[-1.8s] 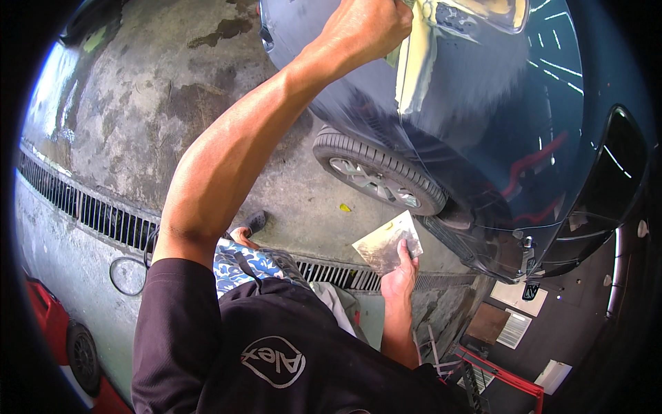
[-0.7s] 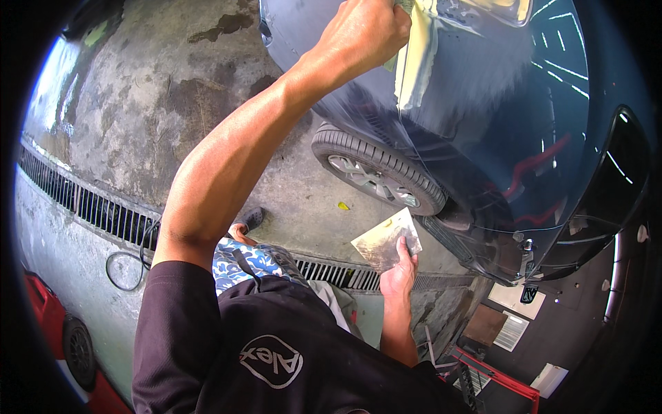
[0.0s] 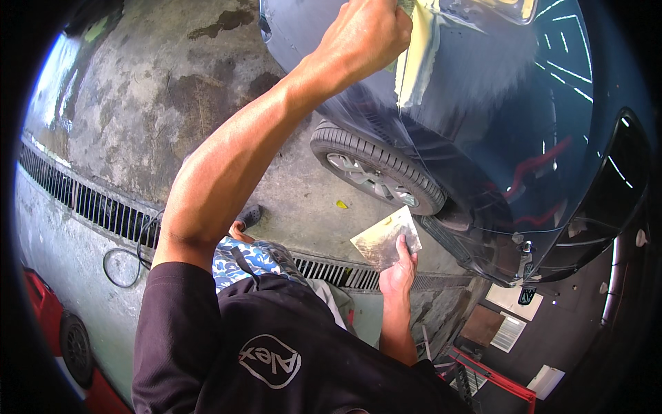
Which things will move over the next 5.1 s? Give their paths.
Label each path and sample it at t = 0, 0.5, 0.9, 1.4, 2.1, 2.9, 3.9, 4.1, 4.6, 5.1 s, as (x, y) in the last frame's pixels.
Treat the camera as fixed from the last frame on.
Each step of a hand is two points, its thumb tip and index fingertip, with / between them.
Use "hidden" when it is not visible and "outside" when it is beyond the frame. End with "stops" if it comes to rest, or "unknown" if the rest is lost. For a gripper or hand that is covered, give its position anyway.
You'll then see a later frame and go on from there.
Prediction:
dark shiny metal putty spreader: (405, 6) (403, 17) (400, 32) (398, 47) (394, 66) (390, 85) (386, 104) (386, 106) (389, 106) (344, 146)
pale stained metal putty spreader: (386, 239) (387, 239) (388, 241) (388, 242) (388, 242) (388, 245) (388, 246) (388, 245) (391, 243) (400, 241)
left hand: (400, 4)/(391, 3) (398, 21)/(389, 15) (393, 41)/(386, 34) (396, 55)/(383, 54) (389, 73)/(380, 66) (385, 92)/(378, 83) (383, 110)/(377, 102) (383, 114)/(377, 106) (383, 115)/(379, 111) (339, 137)/(335, 123)
right hand: (403, 238)/(403, 228) (403, 238)/(403, 228) (404, 240)/(404, 230) (403, 241)/(404, 232) (403, 242)/(404, 233) (403, 244)/(403, 236) (403, 245)/(403, 237) (403, 245)/(404, 236) (406, 243)/(407, 234) (417, 243)/(417, 232)

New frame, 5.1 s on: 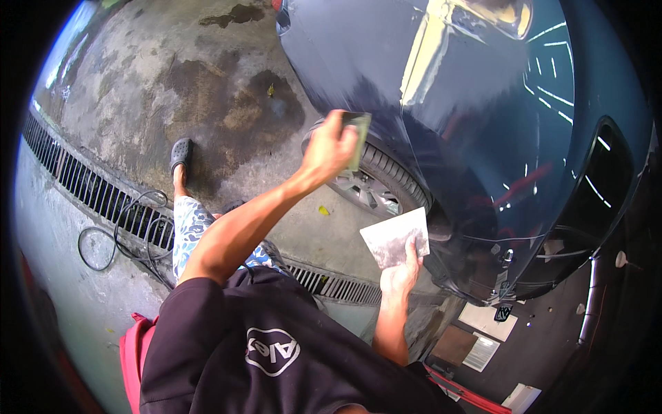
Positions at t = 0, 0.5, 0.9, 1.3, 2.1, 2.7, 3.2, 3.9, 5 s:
dark shiny metal putty spreader: (354, 139) (354, 198) (290, 159) (260, 150) (326, 125) (300, 205) (312, 208) (281, 163) (131, 262)
pale stained metal putty spreader: (396, 238) (370, 229) (352, 196) (430, 93) (326, 177) (377, 173) (349, 210) (335, 201) (90, 212)
left hand: (351, 128)/(347, 117) (357, 180)/(362, 170) (292, 140)/(299, 131) (257, 127)/(265, 122) (309, 104)/(318, 98) (288, 188)/(296, 187) (304, 182)/(311, 178) (272, 155)/(269, 137) (127, 267)/(125, 255)
right hand: (414, 239)/(413, 231) (348, 247)/(362, 241) (358, 213)/(359, 197) (437, 89)/(446, 84) (337, 207)/(331, 168) (385, 166)/(386, 158) (340, 197)/(352, 189) (340, 205)/(340, 194) (83, 212)/(86, 211)

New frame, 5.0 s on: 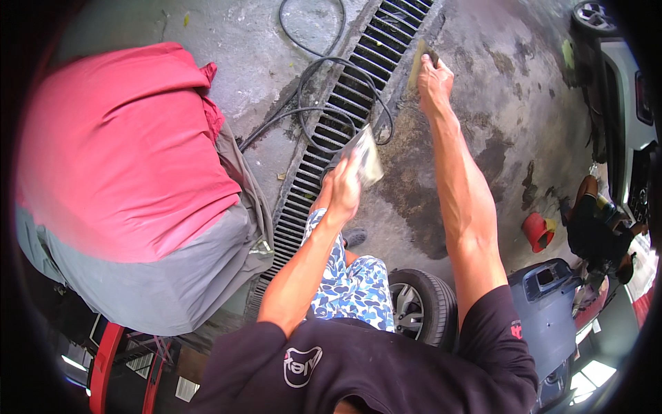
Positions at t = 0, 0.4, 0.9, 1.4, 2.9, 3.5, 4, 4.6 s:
dark shiny metal putty spreader: (362, 158) (355, 187) (499, 354) (536, 388) (536, 388) hidden hidden (528, 388)
pale stained metal putty spreader: (420, 68) (443, 177) (403, 329) (357, 349) (369, 350) stops
left hand: (354, 151)/(365, 140) (345, 190)/(340, 179) (499, 358)/(507, 343) (532, 390)/(536, 382) (533, 387)/(537, 382) (540, 392)/(551, 388) (538, 390)/(548, 386) (534, 388)/(537, 382)
right hand: (425, 56)/(420, 57) (455, 172)/(448, 180) (409, 328)/(408, 325) (362, 350)/(361, 348) (373, 351)/(372, 348) stops

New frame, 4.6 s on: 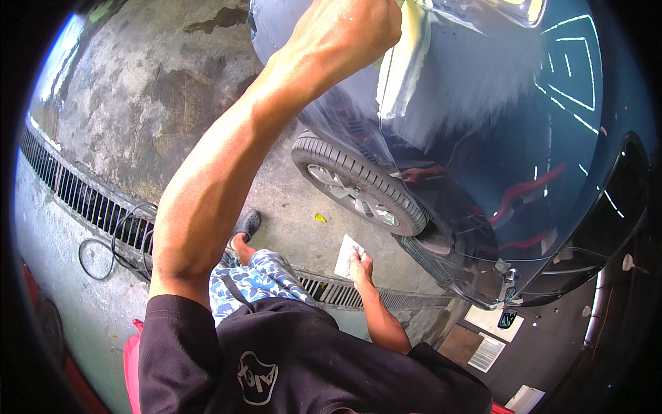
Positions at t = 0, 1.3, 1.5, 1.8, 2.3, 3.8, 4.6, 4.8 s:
dark shiny metal putty spreader: (399, 4) (395, 21) (394, 26) (394, 27) (391, 36) (388, 58) (386, 68) (386, 69)
left hand: outside (381, 15)/(380, 17) (380, 17)/(379, 20) (381, 23)/(376, 21) (381, 38)/(374, 36) (379, 71)/(370, 65) (380, 82)/(368, 72) (380, 84)/(368, 75)

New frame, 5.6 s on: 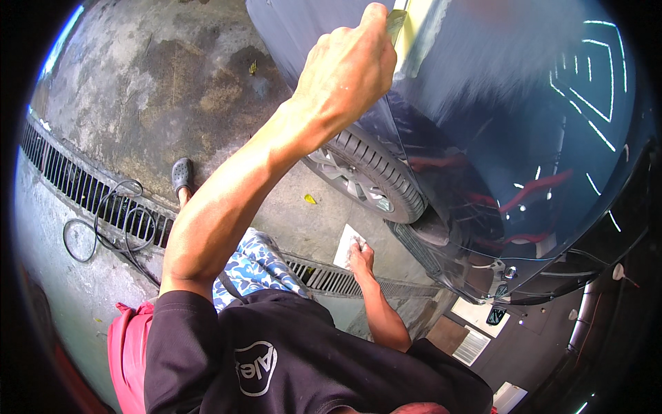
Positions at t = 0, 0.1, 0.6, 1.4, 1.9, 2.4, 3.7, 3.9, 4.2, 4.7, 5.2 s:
dark shiny metal putty spreader: (396, 24) (397, 25) (391, 40) (387, 51) (387, 53) (384, 62) (383, 73) (382, 77) (367, 98) (275, 222) (201, 222)
pale stained metal putty spreader: (350, 246) (350, 247) (351, 250) (350, 249) (351, 249) (352, 249) (356, 249) (355, 251) (356, 251) (337, 243) (329, 213)
left hand: (387, 40)/(373, 29) (388, 42)/(373, 30) (380, 56)/(369, 44) (378, 65)/(366, 53) (379, 70)/(367, 56) (376, 78)/(365, 65) (374, 91)/(365, 79) (374, 94)/(363, 85) (362, 112)/(352, 103) (271, 220)/(268, 204) (199, 223)/(201, 213)
right hand: (353, 242)/(350, 242) (353, 242)/(351, 242) (354, 243)/(351, 243) (354, 244)/(352, 243) (354, 243)/(352, 244) (356, 244)/(354, 244) (359, 244)/(357, 243) (359, 245)/(357, 244) (360, 246)/(358, 245) (344, 240)/(342, 237) (337, 211)/(348, 199)

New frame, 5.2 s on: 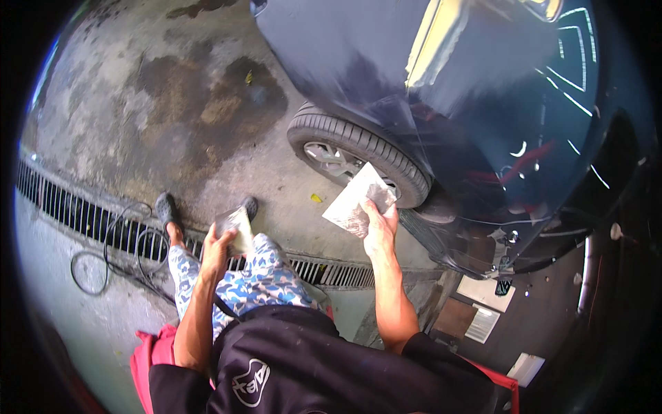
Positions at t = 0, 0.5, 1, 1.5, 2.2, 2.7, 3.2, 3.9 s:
dark shiny metal putty spreader: (234, 230) (179, 241) (177, 216) (349, 146) (384, 134) (454, 86) (492, 3) outside
pale stained metal putty spreader: (360, 201) (469, 71) (452, 120) (380, 199) (433, 201) (474, 146) (518, 80) (518, 68)
left hand: (233, 231)/(230, 221) (177, 241)/(176, 231) (175, 219)/(184, 218) (358, 157)/(359, 137) (378, 160)/(377, 134) (432, 110)/(437, 55) (471, 38)/outside (472, 27)/outside
right hand: (368, 197)/(374, 186) (471, 65)/(481, 64) (452, 119)/(458, 110) (386, 200)/(392, 196) (438, 159)/(405, 164) (472, 75)/(448, 63) (509, 5)/(474, 6) outside

